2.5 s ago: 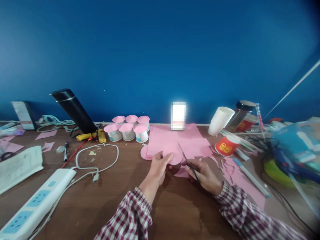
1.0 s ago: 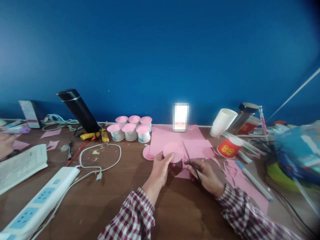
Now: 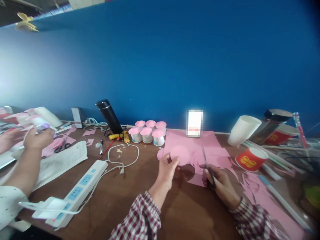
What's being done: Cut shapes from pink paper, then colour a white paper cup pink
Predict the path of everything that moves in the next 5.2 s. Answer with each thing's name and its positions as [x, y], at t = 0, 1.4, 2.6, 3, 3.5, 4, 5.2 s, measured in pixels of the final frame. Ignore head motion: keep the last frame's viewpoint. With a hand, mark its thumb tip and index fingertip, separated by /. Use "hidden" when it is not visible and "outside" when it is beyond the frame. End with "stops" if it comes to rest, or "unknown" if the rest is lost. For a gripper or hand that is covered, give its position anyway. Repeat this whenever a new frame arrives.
black-handled scissors: [207, 167] [203, 174] [211, 228] [210, 227] [226, 201] [216, 176] [192, 157]
pink paper circle: [180, 155] [163, 157] stops
pink paper offcuts: [197, 177] [197, 177] [192, 183] [216, 187] hidden hidden [212, 191]
small pink paper scraps: [221, 157] [221, 157] [221, 157] [221, 157] [221, 157] [221, 157] [206, 153]
left hand: [179, 156]/[177, 157] [166, 162]/[158, 150] [219, 170]/[215, 162] [221, 169]/[219, 162] unknown
right hand: [203, 170]/[199, 166] [200, 178]/[197, 171] outside/[204, 215] outside/[205, 212] [220, 203]/[220, 192] [217, 186]/[221, 178] [205, 150]/[208, 144]

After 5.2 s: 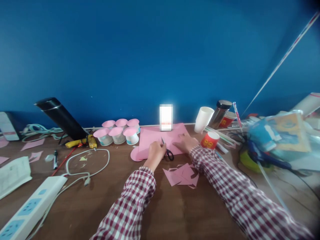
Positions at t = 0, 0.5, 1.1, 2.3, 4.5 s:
pink paper offcuts: [181, 175] [181, 175] [190, 176] [208, 170] hidden
large pink paper scrap with strips: [221, 173] [221, 173] [221, 173] [214, 166] hidden
small pink paper scraps: [178, 143] [184, 144] [180, 138] [208, 162] hidden
left hand: [166, 143]/[165, 151] [174, 152]/[170, 150] [187, 176]/[188, 173] [212, 183]/[203, 160] outside/[247, 239]
right hand: [176, 141]/[179, 135] [188, 145]/[185, 139] [182, 140]/[180, 136] [210, 173]/[209, 156] [207, 186]/[205, 192]

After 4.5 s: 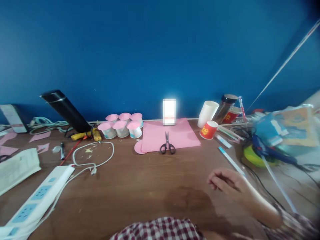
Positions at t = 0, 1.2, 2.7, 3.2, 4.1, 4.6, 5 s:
stack of white paper cups: [208, 113] [208, 113] [208, 113] [208, 113] [208, 113] [206, 114] [212, 104]
left hand: [243, 233]/[248, 227] [168, 159]/[171, 155] [136, 142]/[132, 137] [137, 143]/[137, 137] [148, 141]/[143, 132] stops
right hand: [210, 177]/[209, 182] [170, 154]/[166, 149] [168, 156]/[164, 150] [168, 156]/[164, 151] [207, 107]/[206, 106] [208, 109]/[207, 106] [211, 104]/[212, 99]

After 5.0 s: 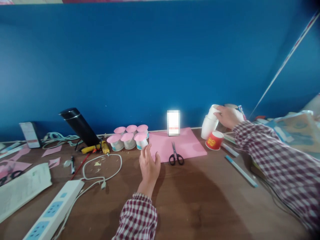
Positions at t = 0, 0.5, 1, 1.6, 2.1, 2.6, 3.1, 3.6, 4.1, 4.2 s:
stack of white paper cups: [214, 114] [183, 146] [175, 160] [175, 161] [178, 156] [179, 162] [189, 149] [198, 141] [195, 145] [196, 146]
single white paper cup: hidden hidden hidden hidden [174, 157] [172, 160] [159, 154] stops
left hand: [156, 153]/[152, 144] [169, 157]/[165, 147] [178, 164]/[173, 151] [178, 165]/[175, 151] [177, 160]/[166, 147] [174, 158]/[169, 153] [157, 152]/[155, 150] [155, 152]/[155, 151] stops
right hand: [213, 114]/[214, 110] [194, 147]/[193, 147] [182, 168]/[180, 167] [181, 170]/[180, 171] [188, 157]/[184, 155] [181, 174]/[182, 154] [190, 159]/[193, 145] [196, 149]/[198, 140] [193, 154]/[198, 145] [194, 155]/[198, 146]

